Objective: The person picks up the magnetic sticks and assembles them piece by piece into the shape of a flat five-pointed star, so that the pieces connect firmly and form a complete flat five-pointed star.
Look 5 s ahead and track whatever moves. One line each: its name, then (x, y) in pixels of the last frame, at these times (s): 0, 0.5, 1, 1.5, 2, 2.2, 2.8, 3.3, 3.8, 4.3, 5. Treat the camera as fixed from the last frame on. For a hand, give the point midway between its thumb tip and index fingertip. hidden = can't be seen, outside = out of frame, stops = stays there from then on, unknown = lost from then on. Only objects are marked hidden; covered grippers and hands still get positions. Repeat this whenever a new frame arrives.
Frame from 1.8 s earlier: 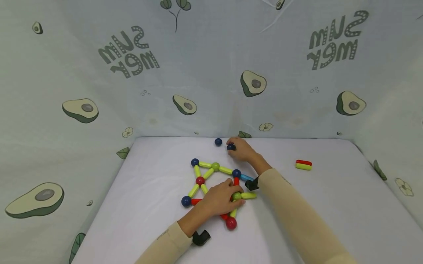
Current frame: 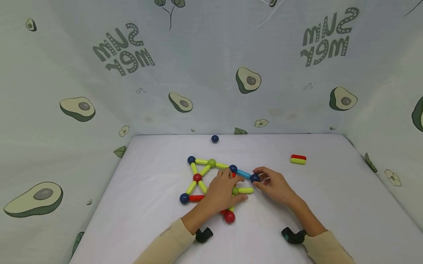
magnetic stick-and-ball star assembly: (216, 181) (216, 181) (216, 181) (216, 181) (222, 180) (223, 181) (225, 181) (220, 180) (220, 180) (219, 180) (216, 181)
dark blue magnetic ball: (254, 178) (254, 180) (253, 180) (254, 181) (253, 208) (243, 217) (237, 220) (245, 211) (244, 211) (244, 212) (228, 219)
lime green magnetic stick: (298, 161) (298, 161) (298, 161) (298, 161) (298, 161) (299, 162) (300, 166) (282, 171) (256, 178) (250, 182) (247, 193)
left hand: (254, 190) (252, 190) (252, 190) (244, 188) (241, 200) (236, 202) (241, 199) (241, 193) (242, 192) (241, 192) (236, 196)
right hand: (262, 179) (261, 180) (261, 181) (261, 182) (288, 170) (299, 166) (308, 167) (289, 173) (261, 181) (260, 179) (309, 159)

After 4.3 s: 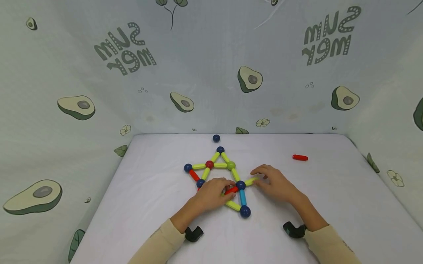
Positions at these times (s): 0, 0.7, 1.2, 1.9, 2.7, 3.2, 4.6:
dark blue magnetic ball: (245, 211) (230, 218) stops
dark blue magnetic ball: (216, 138) (216, 138) (216, 138) (216, 138) (216, 138) (218, 140) (261, 174)
lime green magnetic stick: (252, 181) (248, 193) stops
red magnetic stick: (300, 158) (300, 157) (276, 166) (245, 173) (244, 173) (242, 172) (245, 173)
left hand: (243, 191) (238, 195) (244, 193) (243, 194) (244, 194) (244, 195) (252, 192)
right hand: (262, 179) (311, 159) (285, 168) (254, 176) (231, 142) (224, 143) (269, 174)

